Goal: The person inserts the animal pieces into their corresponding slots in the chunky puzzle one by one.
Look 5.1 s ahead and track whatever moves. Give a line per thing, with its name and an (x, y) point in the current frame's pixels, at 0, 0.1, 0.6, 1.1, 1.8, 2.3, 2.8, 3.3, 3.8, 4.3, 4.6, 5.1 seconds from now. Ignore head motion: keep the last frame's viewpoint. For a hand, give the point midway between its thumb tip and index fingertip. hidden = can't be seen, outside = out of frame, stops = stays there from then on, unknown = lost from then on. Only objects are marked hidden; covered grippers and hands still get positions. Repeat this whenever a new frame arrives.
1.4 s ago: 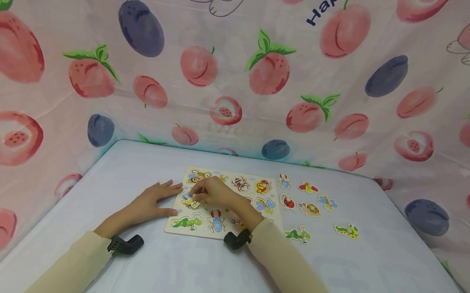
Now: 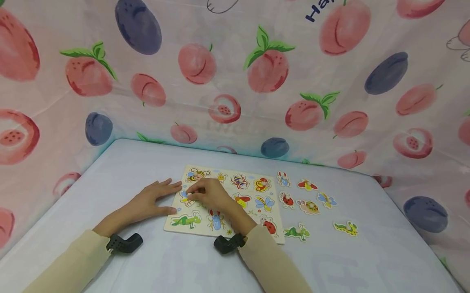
right hand: (188, 194) (188, 194) (188, 195) (188, 194) (197, 189) (225, 177) (255, 170) (285, 173) (318, 188) (337, 204) (346, 211) (347, 225)

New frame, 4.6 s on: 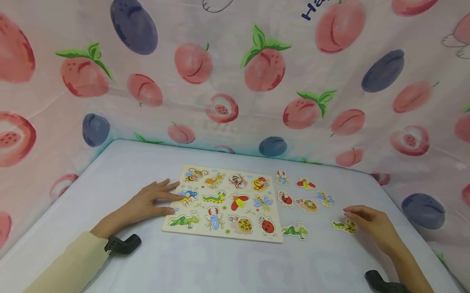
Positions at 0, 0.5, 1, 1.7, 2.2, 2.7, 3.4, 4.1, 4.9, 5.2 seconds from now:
green caterpillar puzzle piece: (344, 226) (344, 226) (344, 226) (344, 225) (343, 224) (342, 224) (342, 223) (334, 209) (307, 196) (297, 194)
right hand: (344, 210) (345, 223) (343, 224) (343, 225) (342, 223) (343, 223) (343, 221) (334, 208) (307, 196) (298, 193)

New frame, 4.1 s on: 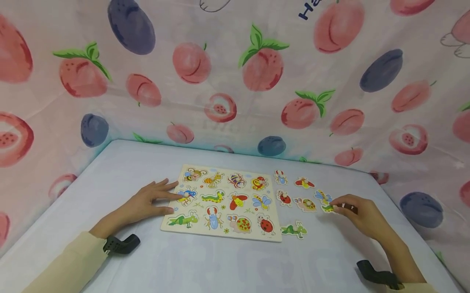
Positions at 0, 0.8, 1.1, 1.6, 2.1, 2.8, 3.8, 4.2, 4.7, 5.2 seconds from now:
green caterpillar puzzle piece: (332, 208) (305, 196) (295, 193) (273, 191) (254, 189) (227, 191) (212, 194) stops
right hand: (332, 207) (306, 195) (296, 192) (274, 191) (255, 189) (230, 189) (213, 192) (211, 194) stops

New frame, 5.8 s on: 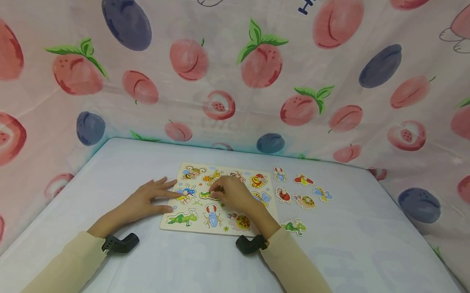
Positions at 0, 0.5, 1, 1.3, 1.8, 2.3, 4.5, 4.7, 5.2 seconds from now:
right hand: (211, 194) (211, 195) (211, 195) (212, 196) (214, 195) (213, 195) (297, 172) (303, 174) (304, 176)

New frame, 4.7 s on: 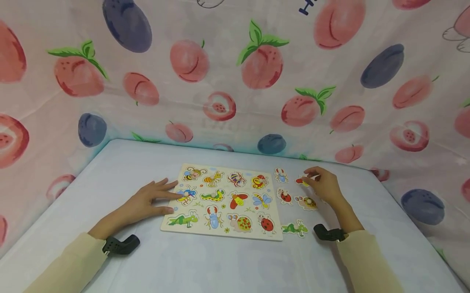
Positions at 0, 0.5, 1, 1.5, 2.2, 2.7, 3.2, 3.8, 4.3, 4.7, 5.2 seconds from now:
red-winged firefly puzzle piece: (303, 181) (304, 181) (304, 181) (302, 179) (289, 175) (278, 177) (265, 182) (252, 187) (242, 192) (237, 196) (237, 200)
right hand: (305, 175) (306, 178) (306, 180) (305, 177) (290, 171) (278, 174) (266, 178) (253, 183) (243, 187) (239, 191) (237, 196)

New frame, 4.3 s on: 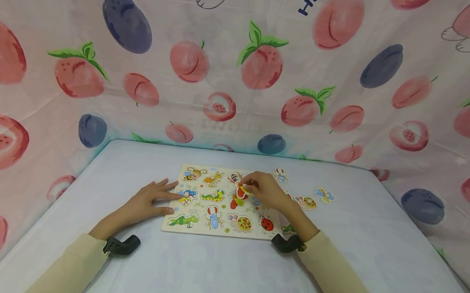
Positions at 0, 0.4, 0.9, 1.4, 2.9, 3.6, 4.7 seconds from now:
red-winged firefly puzzle piece: (242, 192) (237, 196) (237, 200) stops
right hand: (243, 187) (239, 191) (237, 196) (237, 197) (237, 197) (238, 197) (271, 178)

